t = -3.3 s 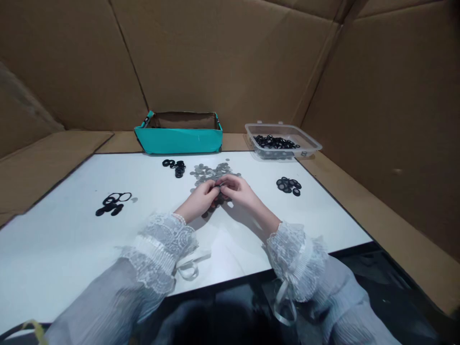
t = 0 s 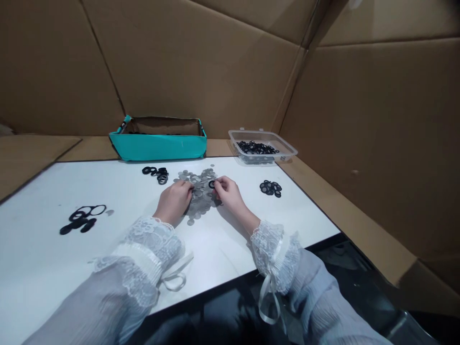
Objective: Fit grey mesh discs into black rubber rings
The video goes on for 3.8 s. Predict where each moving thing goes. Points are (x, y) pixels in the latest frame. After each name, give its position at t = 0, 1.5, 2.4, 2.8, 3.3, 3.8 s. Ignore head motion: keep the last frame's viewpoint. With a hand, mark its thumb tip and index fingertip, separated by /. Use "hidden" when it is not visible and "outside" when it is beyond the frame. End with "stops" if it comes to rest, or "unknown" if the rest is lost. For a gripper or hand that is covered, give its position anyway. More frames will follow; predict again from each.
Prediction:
left hand: (190, 191)/(194, 189) (208, 195)/(207, 198) (203, 187)/(202, 192) (205, 189)/(204, 194) (206, 190)/(203, 196) (210, 199)/(205, 204)

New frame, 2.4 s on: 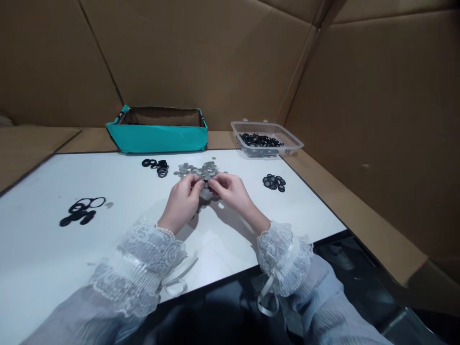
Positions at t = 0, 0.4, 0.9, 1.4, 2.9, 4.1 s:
black rubber ring: (206, 183) (208, 183) (208, 185) (206, 193) stops
grey mesh disc: (205, 182) (207, 182) (207, 184) (205, 192) stops
left hand: (203, 182)/(202, 187) (205, 184)/(205, 189) (206, 185)/(204, 191) (210, 195)/(206, 200) (203, 188)/(199, 193) (204, 189)/(199, 194)
right hand: (207, 182)/(211, 189) (208, 183)/(212, 190) (207, 183)/(211, 193) (202, 188)/(213, 199) stops

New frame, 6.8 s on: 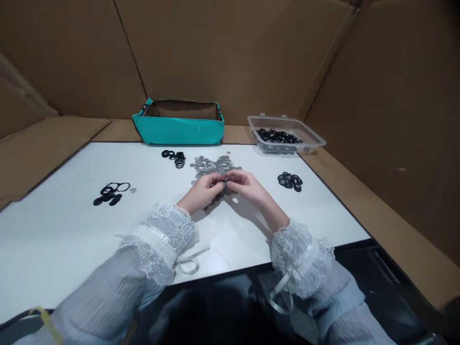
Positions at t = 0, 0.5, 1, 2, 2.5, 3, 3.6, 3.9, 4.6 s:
black rubber ring: (224, 182) (222, 180) (233, 179) hidden hidden hidden hidden hidden hidden
grey mesh disc: (224, 182) (222, 180) (233, 179) hidden hidden hidden hidden hidden hidden
black rubber ring: hidden hidden hidden (222, 172) (234, 170) (233, 175) (224, 179) stops
grey mesh disc: hidden hidden hidden hidden hidden (212, 171) (222, 178) stops
left hand: (224, 184)/(224, 187) (223, 182)/(221, 185) (210, 168)/(210, 171) (222, 170)/(217, 169) (206, 179)/(207, 181) (216, 174)/(213, 175) (224, 179)/(221, 175) (223, 182)/(220, 182) (223, 180)/(221, 184)
right hand: (224, 185)/(221, 180) (223, 185)/(220, 178) (237, 180)/(229, 175) (225, 168)/(228, 171) (237, 168)/(236, 172) (230, 172)/(234, 178) (221, 178)/(224, 177) (222, 183)/(224, 182) (226, 182)/(228, 187)

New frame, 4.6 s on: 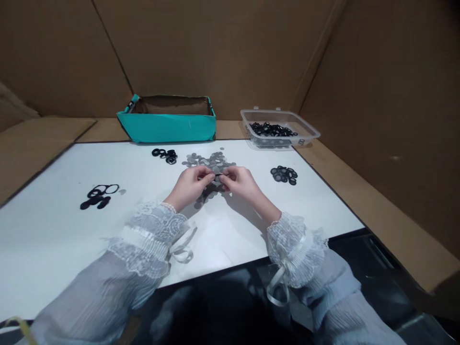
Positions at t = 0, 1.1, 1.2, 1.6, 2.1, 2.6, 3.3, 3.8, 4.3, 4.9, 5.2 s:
left hand: (216, 176)/(214, 180) (213, 173)/(214, 173) (212, 173)/(217, 171) (218, 176)/(216, 175) (214, 171)/(215, 170) (219, 175)/(217, 175) (218, 174)/(216, 174) (213, 173)/(215, 171) (215, 178)/(218, 165) (219, 179)/(219, 172) (215, 174)/(217, 173)

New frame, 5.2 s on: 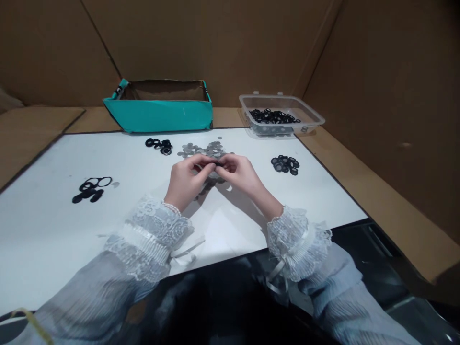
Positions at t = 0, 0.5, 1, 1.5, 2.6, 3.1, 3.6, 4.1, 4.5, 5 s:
left hand: (214, 165)/(216, 164) (213, 163)/(213, 162) (215, 166)/(212, 168) (213, 163)/(216, 158) (211, 165)/(217, 162) (214, 172)/(213, 163) (217, 174)/(222, 169) stops
right hand: (213, 169)/(217, 169) (213, 165)/(218, 168) (216, 168)/(221, 171) (214, 163)/(217, 165) (214, 168)/(217, 170) (210, 168)/(218, 174) (214, 172)/(220, 177) stops

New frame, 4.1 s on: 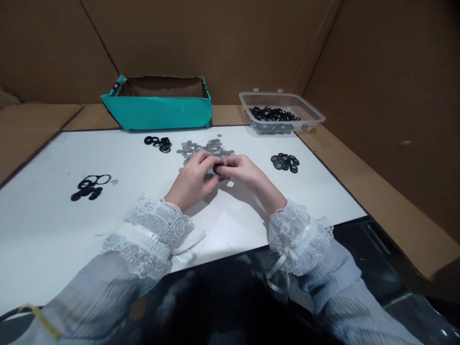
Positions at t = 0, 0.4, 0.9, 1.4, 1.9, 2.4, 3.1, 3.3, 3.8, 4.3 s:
black rubber ring: (217, 169) (216, 169) (216, 172) (217, 169) (216, 171) (236, 162) (287, 158) hidden hidden hidden
grey mesh disc: (217, 169) (216, 169) (216, 172) (217, 170) (216, 171) (236, 163) (287, 158) hidden hidden hidden
black rubber ring: hidden hidden hidden hidden hidden hidden (175, 146) (209, 153) (230, 152) (226, 153)
left hand: (219, 173)/(223, 165) (218, 175)/(222, 165) (218, 175)/(223, 169) (219, 175)/(221, 166) (218, 174)/(222, 169) (204, 158)/(204, 153) (177, 146)/(176, 144) (208, 152)/(204, 148) (202, 161)/(206, 157) (201, 162)/(203, 159)
right hand: (215, 171)/(221, 175) (215, 172)/(221, 176) (215, 173)/(221, 177) (216, 173)/(222, 177) (215, 172)/(224, 176) (236, 163)/(237, 163) (282, 155)/(280, 155) (232, 154)/(235, 158) (227, 152)/(230, 154) (225, 154)/(227, 157)

